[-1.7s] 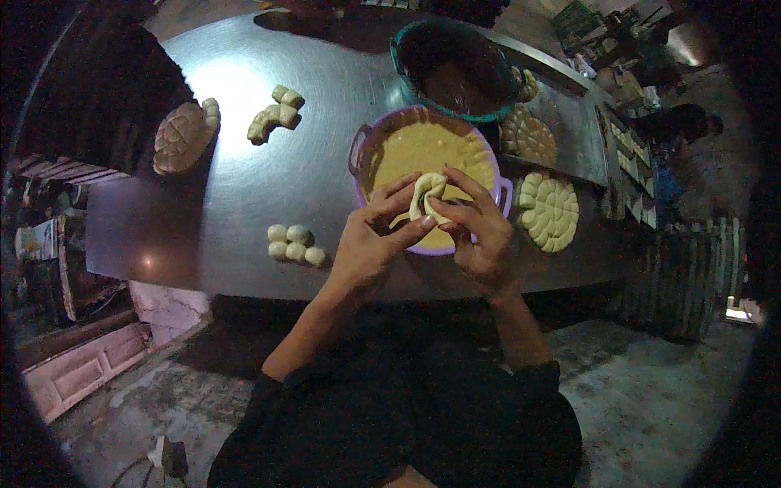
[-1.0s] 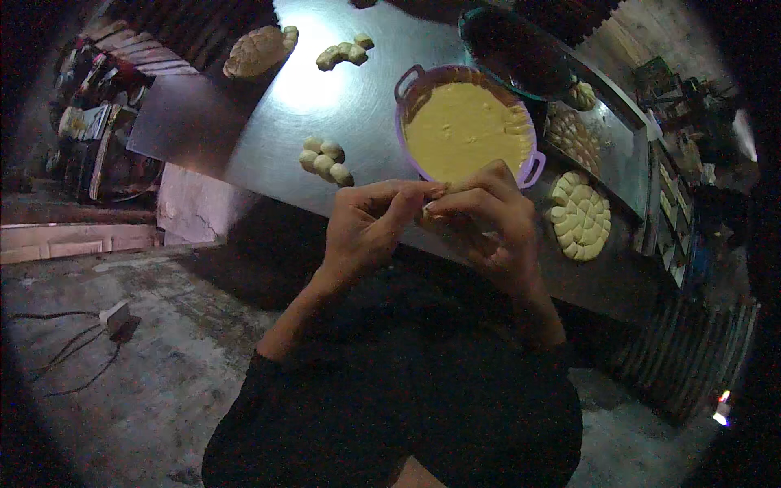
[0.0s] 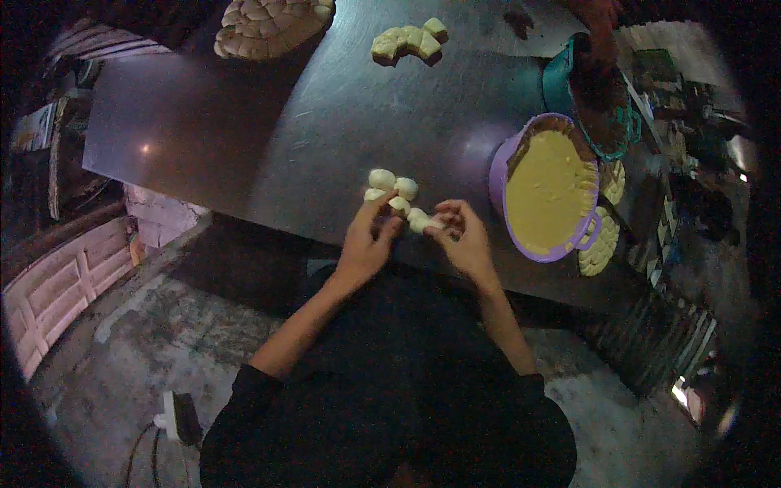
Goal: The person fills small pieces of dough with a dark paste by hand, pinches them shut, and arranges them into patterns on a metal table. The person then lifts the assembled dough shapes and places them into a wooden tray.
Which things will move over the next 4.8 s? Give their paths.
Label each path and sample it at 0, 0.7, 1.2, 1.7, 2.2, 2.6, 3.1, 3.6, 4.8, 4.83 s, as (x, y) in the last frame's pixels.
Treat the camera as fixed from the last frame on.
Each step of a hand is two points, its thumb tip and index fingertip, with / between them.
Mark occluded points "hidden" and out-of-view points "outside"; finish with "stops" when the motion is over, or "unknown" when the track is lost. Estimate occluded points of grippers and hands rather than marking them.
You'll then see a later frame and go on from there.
small dough piece: (432, 222) (423, 200) stops
small dough piece: (384, 49) (374, 44) (385, 145) (608, 260) (605, 319) (593, 292) (571, 153) (576, 110) (586, 295) (585, 296)
small dough piece: (402, 39) (392, 36) (378, 161) (493, 259) (479, 226) (469, 203) stops
left hand: (399, 218)/(395, 200) (335, 194)/(334, 181) (327, 238)/(324, 220) (488, 255)/(478, 245) (540, 271)/(545, 251) (592, 318)/(598, 280) (562, 172)/(536, 111) (483, 114)/(485, 109) (574, 283)/(572, 261) (570, 281)/(567, 262)
right hand: (430, 230)/(438, 211) (379, 55)/(373, 45) (380, 158)/(368, 148) (609, 255)/(607, 234) (589, 316)/(608, 290) (577, 286)/(584, 259) (590, 154)/(579, 116) (588, 89)/(570, 94) (567, 302)/(579, 297) (565, 307)/(577, 302)

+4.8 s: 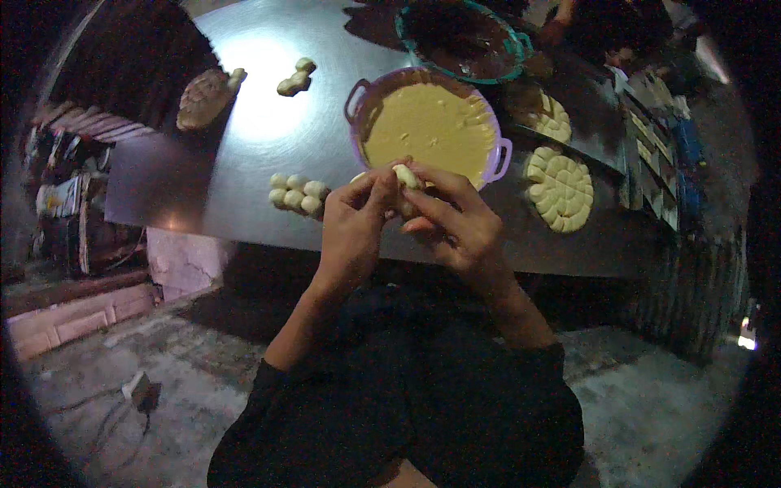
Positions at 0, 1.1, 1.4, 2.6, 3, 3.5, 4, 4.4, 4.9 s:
small dough piece: (406, 179) (282, 221) (310, 231) hidden hidden hidden hidden hidden hidden
small dough piece: (359, 178) (359, 178) (359, 178) (385, 211) (338, 186) (439, 58) (402, 80) (398, 108) (391, 204)
left hand: (395, 178)/(407, 170) (295, 221)/(309, 217) (307, 227)/(311, 219) (361, 221)/(357, 195) (349, 185)/(361, 153) (341, 99)/(338, 81) (354, 79)/(370, 84) (361, 99)/(384, 100) (385, 192)/(400, 189)
right hand: (417, 215)/(414, 196) (291, 238)/(292, 202) (324, 247)/(337, 230) (388, 215)/(392, 193) (348, 176)/(369, 119) (420, 43)/(433, 51) (407, 50)/(401, 47) (403, 130)/(405, 89) (409, 234)/(398, 215)

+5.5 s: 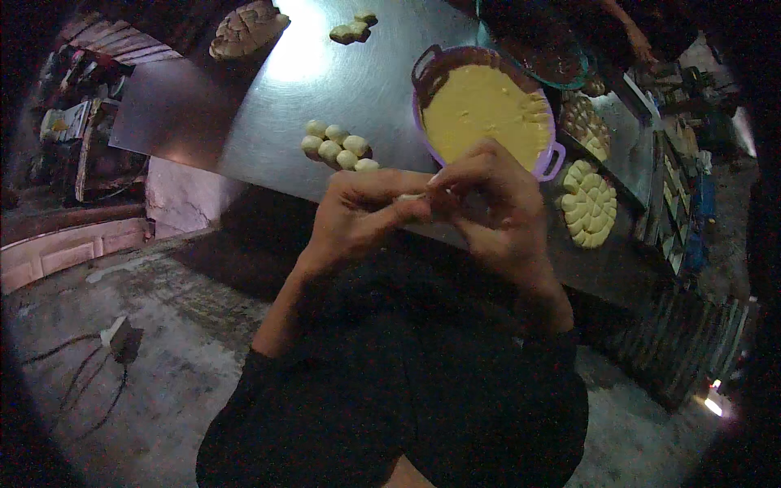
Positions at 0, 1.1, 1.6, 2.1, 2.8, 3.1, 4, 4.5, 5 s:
cluster of filled dough balls: (336, 145) (359, 156) (356, 153) (334, 151) (237, 113) hidden hidden hidden hidden
small dough piece: hidden hidden hidden hidden hidden hidden hidden (207, 68) (210, 111)
left hand: (425, 200)/(435, 188) (331, 156)/(353, 136) (346, 159)/(363, 139) (310, 162)/(321, 132) (242, 58)/(257, 44) (124, 120)/(130, 109) (141, 131)/(147, 127) (154, 129)/(158, 124) (201, 103)/(201, 98)
right hand: (438, 210)/(436, 179) (385, 167)/(392, 156) (367, 179)/(380, 138) (336, 175)/(333, 134) (253, 102)/(245, 113) unknown

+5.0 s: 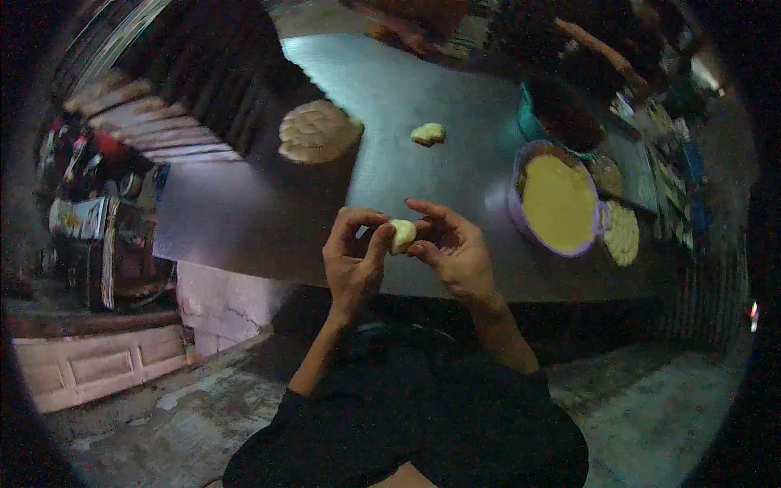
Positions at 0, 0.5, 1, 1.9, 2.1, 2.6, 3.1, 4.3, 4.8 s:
small dough piece: (402, 235) (490, 182) (545, 149) (557, 178) (577, 205) (595, 272) (565, 273) (426, 244) (426, 244)
small dough piece: (434, 132) (434, 132) (434, 132) (434, 132) (434, 132) (434, 132) (434, 132) (434, 132) (438, 182)
small dough piece: (420, 135) (420, 135) (420, 135) (420, 135) (420, 135) (420, 135) (420, 135) (420, 135) (411, 198)
left hand: (387, 227)/(383, 221) (525, 328)/(550, 276) (540, 196)/(515, 160) (534, 169)/(545, 180) (557, 194)/(560, 198) (589, 267)/(583, 258) (571, 277)/(570, 265) (389, 213)/(392, 210) (427, 218)/(410, 198)
right hand: (409, 247)/(404, 219) (539, 272)/(535, 232) (553, 152)/(551, 130) (572, 174)/(566, 158) (584, 225)/(589, 196) (596, 293)/(606, 277) (570, 285)/(573, 268) (447, 196)/(454, 186) (442, 191)/(436, 174)

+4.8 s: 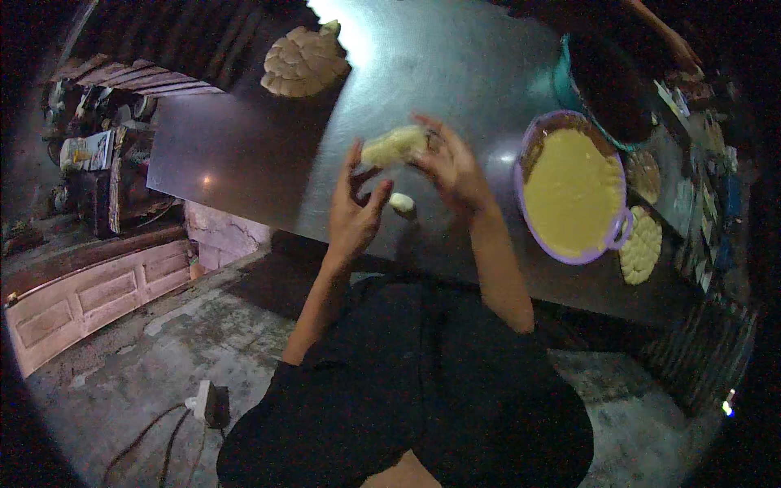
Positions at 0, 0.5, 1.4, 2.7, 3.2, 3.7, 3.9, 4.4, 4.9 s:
small dough piece: (410, 140) (587, 298) (594, 90) (601, 275) (543, 366) (444, 274) (419, 229) (413, 187) (409, 189)
small dough piece: (378, 152) (488, 227) (483, 222) stops
left hand: (390, 182)/(376, 154) (496, 240)/(493, 212) (519, 168)/(516, 143) (577, 284)/(591, 246) (546, 320)/(549, 307) (453, 236)/(464, 226) (424, 224)/(436, 218) (371, 203)/(371, 192) (411, 243)/(414, 239)
right hand: (416, 150)/(416, 126) (586, 299)/(597, 290) (592, 98)/(591, 89) (580, 289)/(604, 271) (545, 369)/(551, 361) (452, 295)/(453, 256) (425, 242)/(432, 207) (427, 192)/(429, 186) (484, 226)/(493, 220)

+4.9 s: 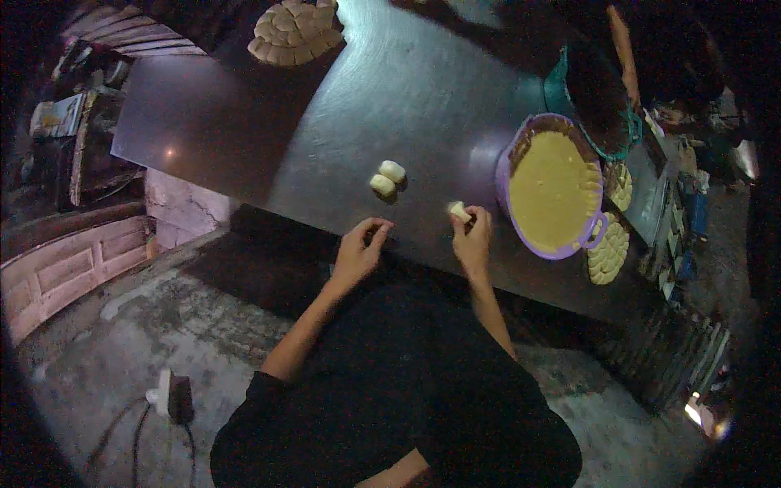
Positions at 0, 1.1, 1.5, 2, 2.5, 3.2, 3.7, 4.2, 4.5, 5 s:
small dough piece: (459, 212) (577, 164) (583, 80) (578, 103) (577, 212) (560, 314) (508, 308) (406, 244) (394, 230) (399, 194)
left hand: (385, 228)/(387, 224) (574, 198)/(557, 131) (521, 122)/(504, 86) (509, 117)/(507, 101) (548, 181)/(557, 192) (556, 290)/(555, 274) (507, 300)/(513, 278) (404, 228)/(414, 222) (377, 213)/(380, 203) (381, 214)/(394, 197)
right hand: (458, 216)/(468, 211) (568, 183)/(582, 124) (578, 81)/(578, 75) (589, 112)/(586, 94) (590, 222)/(586, 189) (549, 328)/(562, 318) (511, 298)/(522, 284) (402, 259)/(410, 218) (397, 236)/(408, 217) (449, 234)/(451, 228)

